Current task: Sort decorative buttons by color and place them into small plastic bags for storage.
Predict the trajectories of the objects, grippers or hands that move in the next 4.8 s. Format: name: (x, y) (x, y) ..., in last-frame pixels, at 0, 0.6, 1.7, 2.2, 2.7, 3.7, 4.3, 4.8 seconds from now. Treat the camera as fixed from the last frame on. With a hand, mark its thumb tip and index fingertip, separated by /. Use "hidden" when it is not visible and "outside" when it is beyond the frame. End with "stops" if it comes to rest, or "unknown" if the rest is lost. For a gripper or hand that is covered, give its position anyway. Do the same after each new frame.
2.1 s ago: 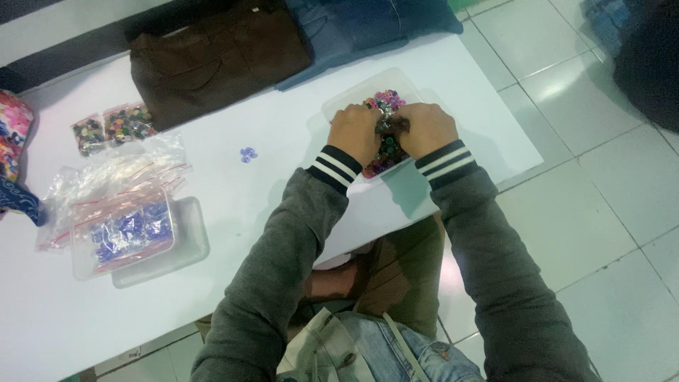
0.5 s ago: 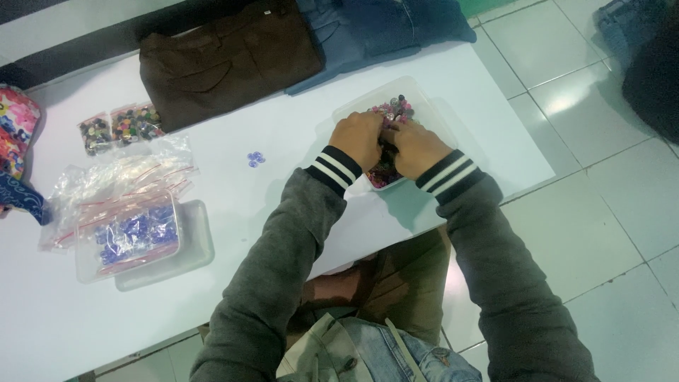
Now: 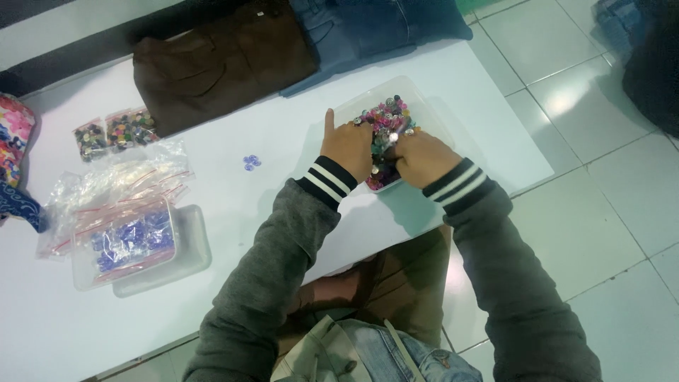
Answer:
translucent purple button: hidden hidden hidden hidden (310, 129) (239, 173) stops
left hand: (361, 152)/(364, 136) (363, 146)/(367, 130) (363, 147)/(364, 141) (370, 136)/(375, 131) (303, 138)/(305, 129) (237, 182)/(235, 176) (232, 179)/(231, 170) (232, 182)/(229, 172)
right hand: (403, 157)/(403, 169) (403, 140)/(390, 115) (398, 146)/(389, 138) (391, 138)/(388, 130) (315, 130)/(311, 125) (248, 177)/(249, 171) (249, 172)/(251, 168) (254, 170)/(254, 168)

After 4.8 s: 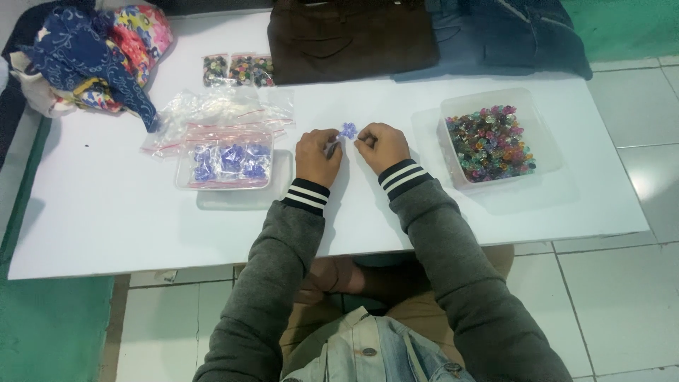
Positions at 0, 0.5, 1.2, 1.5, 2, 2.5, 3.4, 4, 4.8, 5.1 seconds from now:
left hand: (335, 145)/(336, 135) (354, 176)/(348, 184) (462, 162)/(469, 152) (468, 155)/(465, 161) (469, 153)/(470, 151) (474, 150)/(476, 145) (461, 150)/(469, 147) (457, 136)/(470, 119) (455, 134)/(465, 126) (460, 126)/(468, 123)
right hand: (361, 140)/(361, 138) (373, 180)/(382, 195) (508, 165)/(510, 166) (502, 173)/(504, 192) (489, 158)/(492, 173) (495, 157)/(498, 135) (498, 159)/(500, 168) (464, 163)/(469, 182) (496, 149)/(490, 137) (501, 152)/(492, 149)

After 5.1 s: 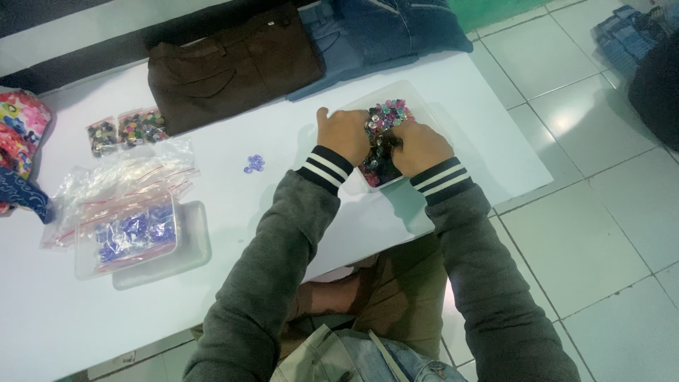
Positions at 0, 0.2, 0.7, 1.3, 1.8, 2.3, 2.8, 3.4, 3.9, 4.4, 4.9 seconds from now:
translucent purple button: hidden hidden hidden hidden hidden hidden hidden hidden hidden (326, 131) (256, 176)
left hand: (357, 129)/(365, 123) (371, 123)/(384, 108) (366, 133)/(369, 137) (378, 128)/(379, 133) (367, 131)/(373, 124) (353, 130)/(355, 134) (352, 129)/(358, 132) (359, 124)/(367, 123) (363, 117)/(369, 109) (322, 135)/(328, 126) (246, 184)/(245, 177)
right hand: (397, 146)/(392, 144) (398, 145)/(392, 146) (405, 138)/(397, 123) (407, 141)/(406, 134) (404, 141)/(400, 127) (396, 133)/(391, 125) (381, 123)/(375, 115) (384, 129)/(380, 128) (383, 118)/(373, 112) (332, 133)/(323, 129) (263, 179)/(264, 174)

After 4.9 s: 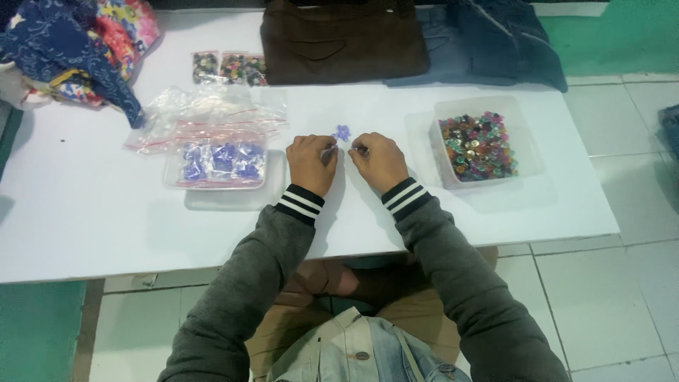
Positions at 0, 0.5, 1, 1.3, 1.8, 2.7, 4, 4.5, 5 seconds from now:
left hand: (332, 151)/(334, 145) (336, 151)/(338, 145) (323, 143)/(325, 126) (323, 139)/(327, 134) (327, 139)/(332, 133) (327, 142)/(327, 126) (225, 101)/(225, 91) (224, 105)/(226, 100) (214, 91)/(206, 84)
right hand: (353, 151)/(354, 147) (345, 149)/(347, 144) (353, 145)/(351, 136) (354, 140)/(348, 135) (357, 137)/(352, 129) (355, 143)/(352, 120) (238, 108)/(235, 100) (242, 115)/(234, 106) (232, 98)/(233, 98)

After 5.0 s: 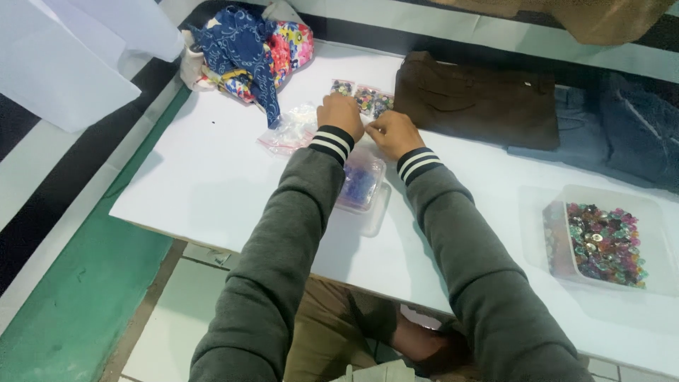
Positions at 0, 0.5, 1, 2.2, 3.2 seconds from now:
small clear zip bag: (366, 121) (436, 135) (492, 159) (486, 153) (492, 166)
left hand: (353, 118)/(347, 111) (448, 136)/(429, 137) (490, 170)/(487, 167) (501, 173)/(496, 175) (489, 176)/(494, 167)
right hand: (369, 129)/(368, 128) (442, 145)/(438, 158) (493, 181)/(487, 179) (496, 177)/(490, 175) (492, 186)/(515, 155)

